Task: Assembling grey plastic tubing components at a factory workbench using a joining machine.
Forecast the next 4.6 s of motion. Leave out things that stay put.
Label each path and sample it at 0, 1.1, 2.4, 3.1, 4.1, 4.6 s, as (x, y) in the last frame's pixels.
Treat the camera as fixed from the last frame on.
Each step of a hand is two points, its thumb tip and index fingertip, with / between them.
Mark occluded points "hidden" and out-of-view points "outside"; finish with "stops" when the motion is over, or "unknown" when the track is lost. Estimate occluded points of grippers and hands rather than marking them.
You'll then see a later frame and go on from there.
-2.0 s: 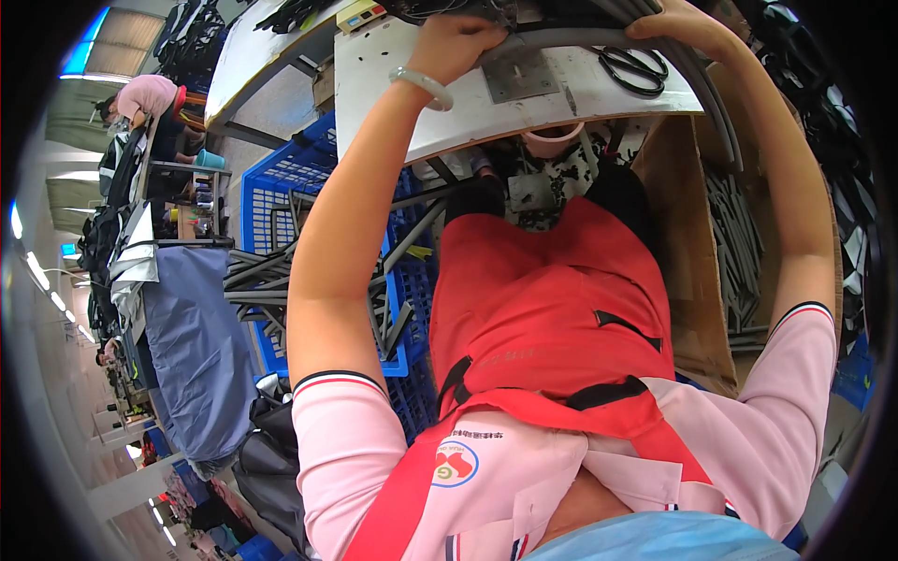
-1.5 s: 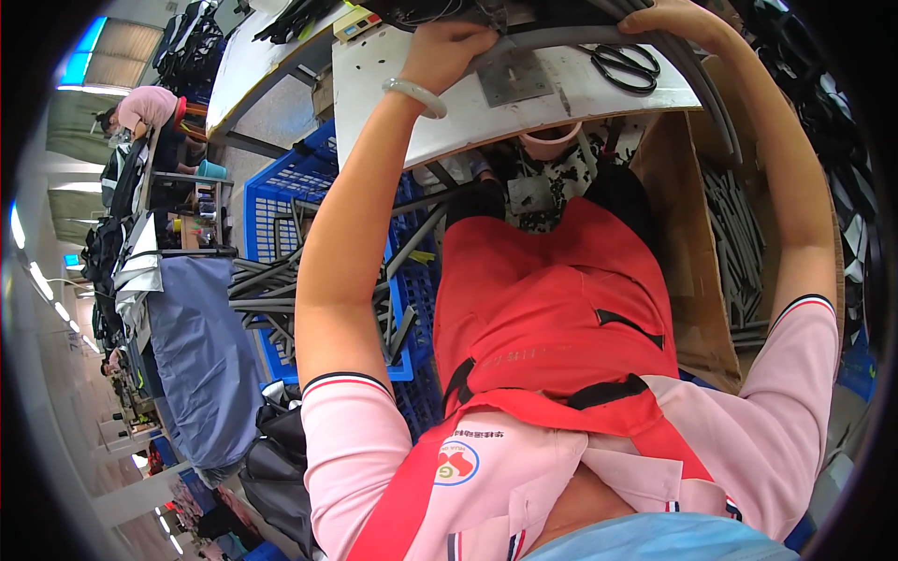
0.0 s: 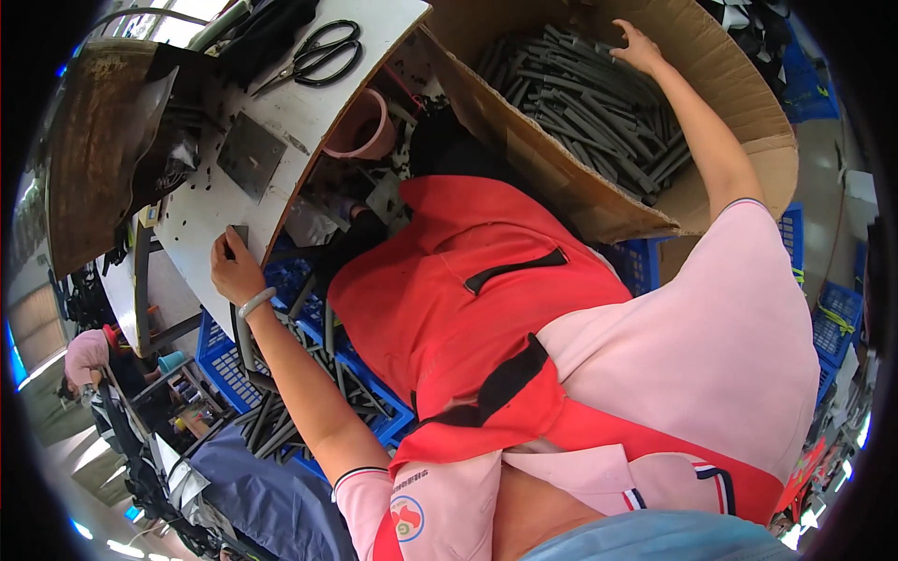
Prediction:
long grey tubing strip with black edge: (240, 302) (403, 259) (238, 159) (201, 144) (241, 176) (225, 168)
bundle of short grey tubes: hidden hidden hidden hidden (287, 73) (261, 70)
left hand: (229, 231)/(231, 236) (393, 285)/(394, 273) (223, 176)/(225, 173) (196, 168)/(204, 163) (223, 199)/(227, 192) (212, 180)/(218, 173)
right hand: (607, 49)/(606, 20) (424, 165)/(412, 170) (277, 107)/(248, 92) (247, 85)/(241, 68) (291, 108)/(255, 70) (267, 110)/(254, 67)

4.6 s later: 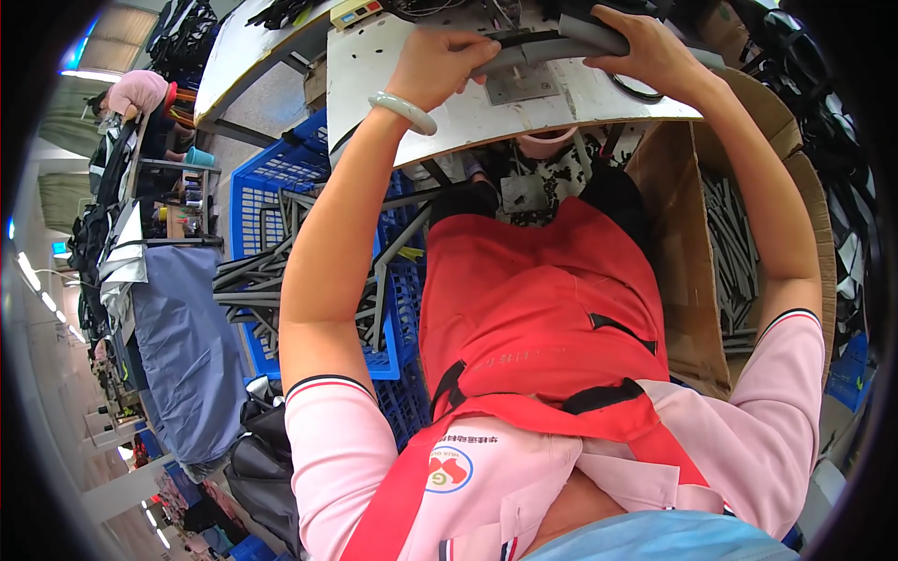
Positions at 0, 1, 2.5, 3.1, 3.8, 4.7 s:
long grey tubing strip with black edge: (512, 53) (433, 27) (514, 40) (512, 43) (435, 121) (512, 65)
bundle of short grey tubes: (617, 36) (622, 18) (625, 30) (637, 39) (631, 58) (643, 49)
left hand: (498, 49)/(495, 49) (451, 39)/(454, 40) (500, 37)/(497, 40) (495, 38)/(494, 45) (467, 51)/(462, 50) (490, 66)/(481, 69)
right hand: (596, 62)/(608, 26) (608, 45)/(614, 11) (596, 52)/(595, 1) (605, 58)/(613, 5) (602, 85)/(599, 52) (636, 79)/(640, 40)

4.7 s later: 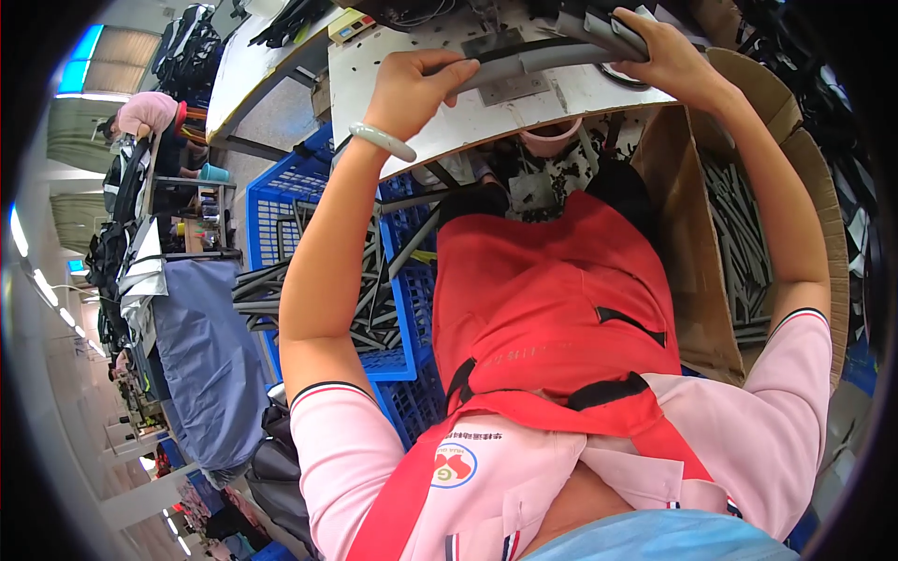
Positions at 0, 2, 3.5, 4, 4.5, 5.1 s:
long grey tubing strip with black edge: (498, 66) (493, 126) (481, 41) (473, 40) (431, 42) (421, 118)
bundle of short grey tubes: (624, 36) (628, 114) (648, 30) (643, 25) (668, 30) (783, 247)
left hand: (476, 69)/(470, 72) (472, 124)/(474, 134) (452, 39)/(450, 41) (449, 37)/(450, 40) (424, 42)/(426, 47) (413, 111)/(406, 110)
right hand: (621, 67)/(622, 28) (647, 138)/(617, 98) (646, 68)/(616, 28) (618, 54)/(611, 32) (654, 58)/(639, 32) (771, 215)/(781, 189)

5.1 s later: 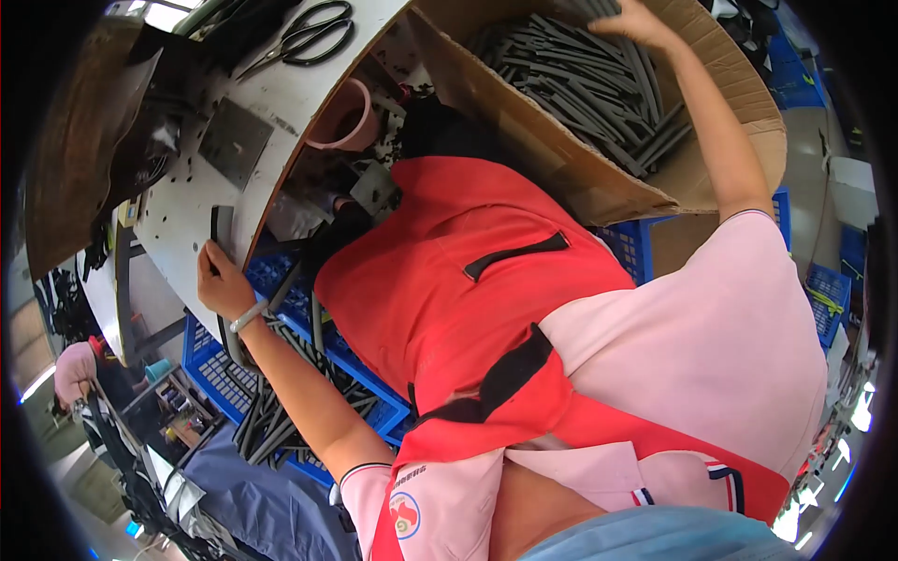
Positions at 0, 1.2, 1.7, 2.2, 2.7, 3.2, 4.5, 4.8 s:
long grey tubing strip with black edge: (222, 238) (225, 226) (237, 302) (225, 218) (222, 239) (224, 233) (386, 305) (327, 316)
left hand: (210, 242)/(209, 242) (216, 238)/(221, 236) (217, 232)/(221, 231) (217, 232)/(221, 232) (216, 239)/(215, 237) (218, 237)/(218, 234) (366, 304)/(378, 300) (310, 277)/(328, 267)
right hand: (591, 30)/outside (442, 59)/(425, 50) (432, 230)/(423, 225) (427, 235)/(416, 229) (421, 239)/(410, 231) (418, 250)/(411, 242) (454, 266)/(463, 265) (378, 281)/(301, 273)

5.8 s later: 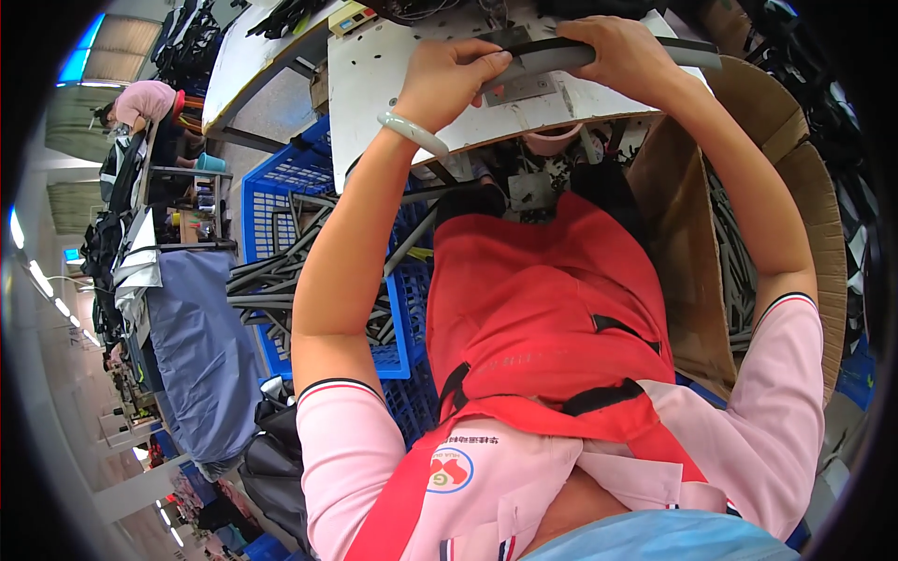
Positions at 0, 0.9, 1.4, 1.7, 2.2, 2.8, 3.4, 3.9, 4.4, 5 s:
long grey tubing strip with black edge: (526, 59) (507, 41) (434, 178) (465, 169) (533, 61) (508, 30) (554, 125) (520, 86) (520, 50) (509, 36)
bundle of short grey tubes: hidden hidden (561, 130) (619, 118) (629, 48) (593, 18) (597, 154) (607, 58) (604, 27) (597, 17)
left hand: (510, 58)/(504, 57) (488, 39)/(491, 37) (513, 76)/(505, 72) (522, 115)/(519, 114) (506, 66)/(500, 62) (485, 28)/(491, 34) (578, 87)/(572, 92) (497, 87)/(490, 83) (500, 49)/(495, 47) (476, 36)/(485, 38)
right hand: (576, 64)/(561, 24) (561, 45)/(563, 23) (523, 148)/(516, 130) (524, 158)/(508, 131) (594, 71)/(596, 31) (572, 42)/(579, 5) (501, 195)/(500, 186) (587, 95)/(581, 42) (585, 65)/(590, 8) (579, 47)/outside

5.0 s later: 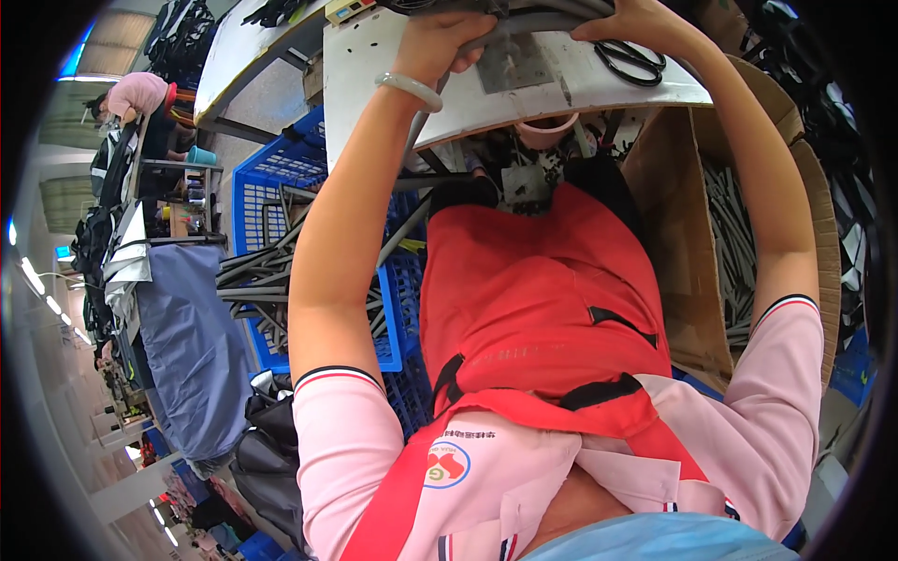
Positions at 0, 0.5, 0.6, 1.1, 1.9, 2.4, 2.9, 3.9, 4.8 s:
long grey tubing strip with black edge: (508, 24) (473, 188) (448, 190) (531, 137) (514, 37) (504, 23) (497, 31) (511, 149) (507, 34)
bundle of short grey tubes: (596, 7) (609, 145) (595, 133) (608, 79) (632, 15) (630, 12) (613, 18) (611, 109) (633, 8)
left hand: (475, 23)/(482, 25) (579, 85)/(569, 83) (535, 90)/(535, 88) (510, 142)/(513, 132) (497, 34)/(495, 33) (481, 18)/(487, 27) (485, 23)/(486, 29) (511, 156)/(508, 130) (499, 30)/(500, 35)
right hand: (579, 36)/outside (488, 166)/(483, 156) (521, 161)/(504, 142) (614, 110)/(592, 45) (599, 38)/outside (592, 26)/outside (598, 43)/(600, 6) (636, 137)/(607, 82) (632, 45)/(618, 20)

